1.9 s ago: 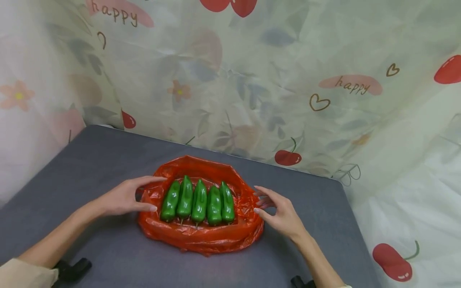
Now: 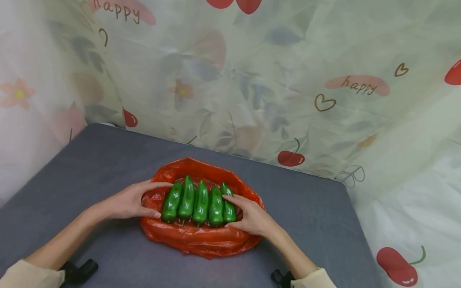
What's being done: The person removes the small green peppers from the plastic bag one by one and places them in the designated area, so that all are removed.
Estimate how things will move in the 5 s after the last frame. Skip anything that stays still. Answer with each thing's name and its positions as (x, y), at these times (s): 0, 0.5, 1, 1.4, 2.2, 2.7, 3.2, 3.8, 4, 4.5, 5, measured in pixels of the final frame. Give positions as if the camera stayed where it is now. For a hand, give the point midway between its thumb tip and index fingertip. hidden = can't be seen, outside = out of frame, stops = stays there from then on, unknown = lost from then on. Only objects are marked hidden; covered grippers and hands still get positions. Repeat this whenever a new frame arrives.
small green pepper: (229, 205) (231, 201) (238, 194) (248, 190) (275, 189) (282, 195) (280, 197) (280, 195) (280, 195) (281, 191) (281, 191)
right hand: (225, 208) (228, 206) (234, 200) (243, 195) (269, 193) (276, 198) (274, 199) (275, 199) (276, 200) (282, 196) (276, 194)

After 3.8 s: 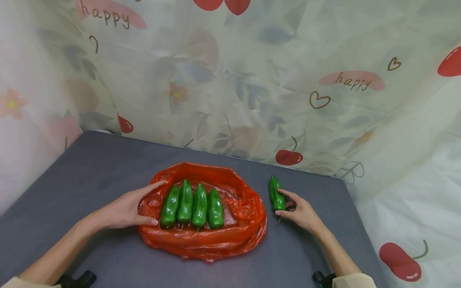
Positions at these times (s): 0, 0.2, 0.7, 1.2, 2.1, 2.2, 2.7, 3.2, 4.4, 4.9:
right hand: (275, 199) (275, 200) (281, 195) (274, 194) (248, 195) (244, 196) (230, 202) (222, 207) (210, 213) (214, 209)

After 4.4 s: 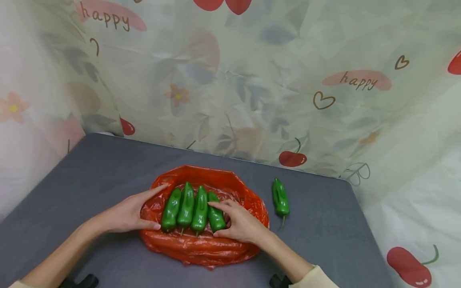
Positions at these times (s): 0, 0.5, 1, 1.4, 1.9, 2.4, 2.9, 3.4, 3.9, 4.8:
small green pepper: (215, 213) (219, 209) (226, 200) (234, 198) (249, 198) (266, 197) (280, 195) (289, 194) (296, 196) (296, 201)
right hand: (211, 216) (216, 212) (224, 203) (232, 203) (247, 202) (264, 201) (277, 199) (285, 197) (292, 198) (292, 202)

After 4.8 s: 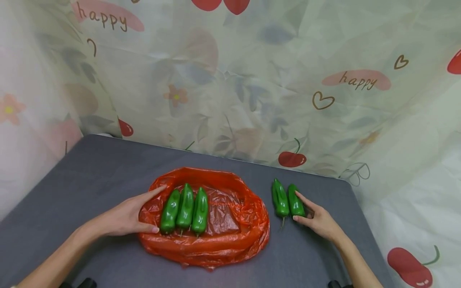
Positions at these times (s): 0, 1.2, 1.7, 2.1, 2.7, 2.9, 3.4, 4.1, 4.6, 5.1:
small green pepper: (200, 212) (200, 212) (200, 212) (200, 212) (200, 212) (200, 212) (200, 212) (200, 210) (201, 208) (209, 200)
right hand: (292, 202) (292, 199) (269, 200) (249, 199) (221, 205) (213, 208) (201, 211) (195, 216) (198, 215) (206, 207)

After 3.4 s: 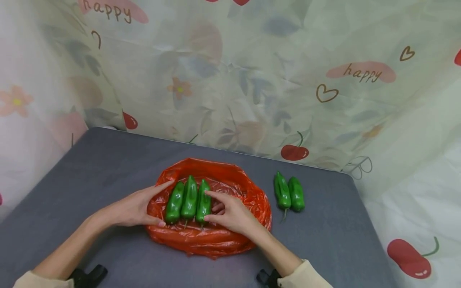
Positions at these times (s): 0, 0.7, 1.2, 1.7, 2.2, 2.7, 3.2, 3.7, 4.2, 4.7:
small green pepper: (204, 202) (203, 202) (205, 200) (213, 192) (231, 184) (254, 182) (281, 183) (298, 182) (312, 183) (315, 189)
right hand: (204, 203) (199, 208) (202, 206) (210, 198) (227, 192) (249, 190) (276, 191) (292, 189) (306, 189) (310, 193)

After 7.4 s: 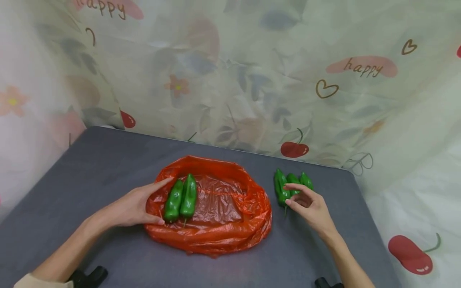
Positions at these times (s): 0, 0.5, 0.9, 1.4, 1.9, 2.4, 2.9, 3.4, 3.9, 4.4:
right hand: (285, 191) (263, 192) (244, 194) (229, 195) (215, 197) (205, 199) (198, 200) (191, 201) stops

